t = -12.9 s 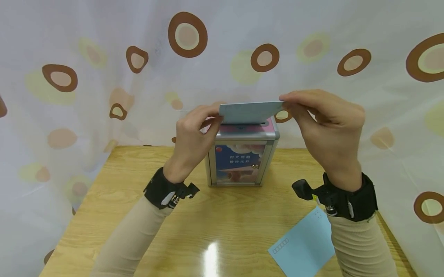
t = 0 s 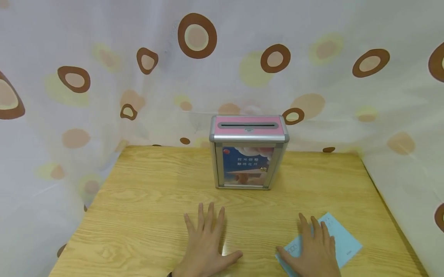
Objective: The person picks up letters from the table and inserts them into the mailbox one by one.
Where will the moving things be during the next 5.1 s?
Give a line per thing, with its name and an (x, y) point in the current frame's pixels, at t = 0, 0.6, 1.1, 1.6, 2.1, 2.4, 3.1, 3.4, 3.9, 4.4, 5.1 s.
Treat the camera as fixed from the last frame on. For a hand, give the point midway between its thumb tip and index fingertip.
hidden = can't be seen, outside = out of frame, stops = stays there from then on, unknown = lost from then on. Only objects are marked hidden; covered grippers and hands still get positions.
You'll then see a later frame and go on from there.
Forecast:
light blue envelope: (326, 245) (326, 245) (318, 247) (315, 248) (309, 249) (300, 248) (291, 247) (283, 246) (269, 246) (262, 245) (258, 245)
right hand: (291, 225) (356, 226) (346, 229) (337, 229) (332, 228) (324, 226) (313, 225) (305, 223) (290, 220) (282, 220) (275, 222)

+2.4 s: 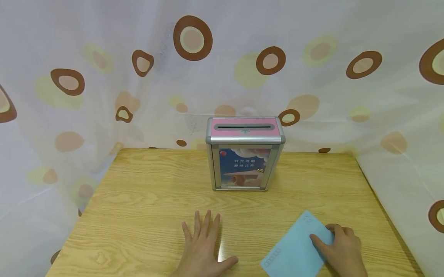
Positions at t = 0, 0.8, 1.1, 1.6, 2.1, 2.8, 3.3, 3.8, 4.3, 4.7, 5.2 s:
light blue envelope: (298, 249) (288, 248) (280, 247) (266, 247) (260, 247) (256, 247) (256, 247) (254, 247) (251, 247) (249, 244) (248, 242)
right hand: (321, 226) (310, 226) (302, 224) (287, 221) (279, 221) (273, 223) (272, 224) (270, 224) (268, 220) (271, 213) (270, 210)

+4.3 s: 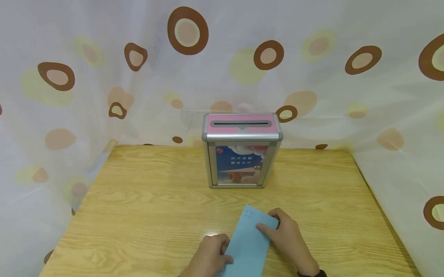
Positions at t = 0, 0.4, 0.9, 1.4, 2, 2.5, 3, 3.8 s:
light blue envelope: (248, 245) (246, 243) (245, 241) (245, 235) (242, 209) (242, 183) (244, 164) hidden
left hand: (237, 252) (234, 251) (234, 248) (233, 243) (230, 219) (230, 194) (229, 178) unknown
right hand: (265, 217) (268, 210) (267, 208) (265, 199) (263, 179) (264, 158) (268, 140) unknown

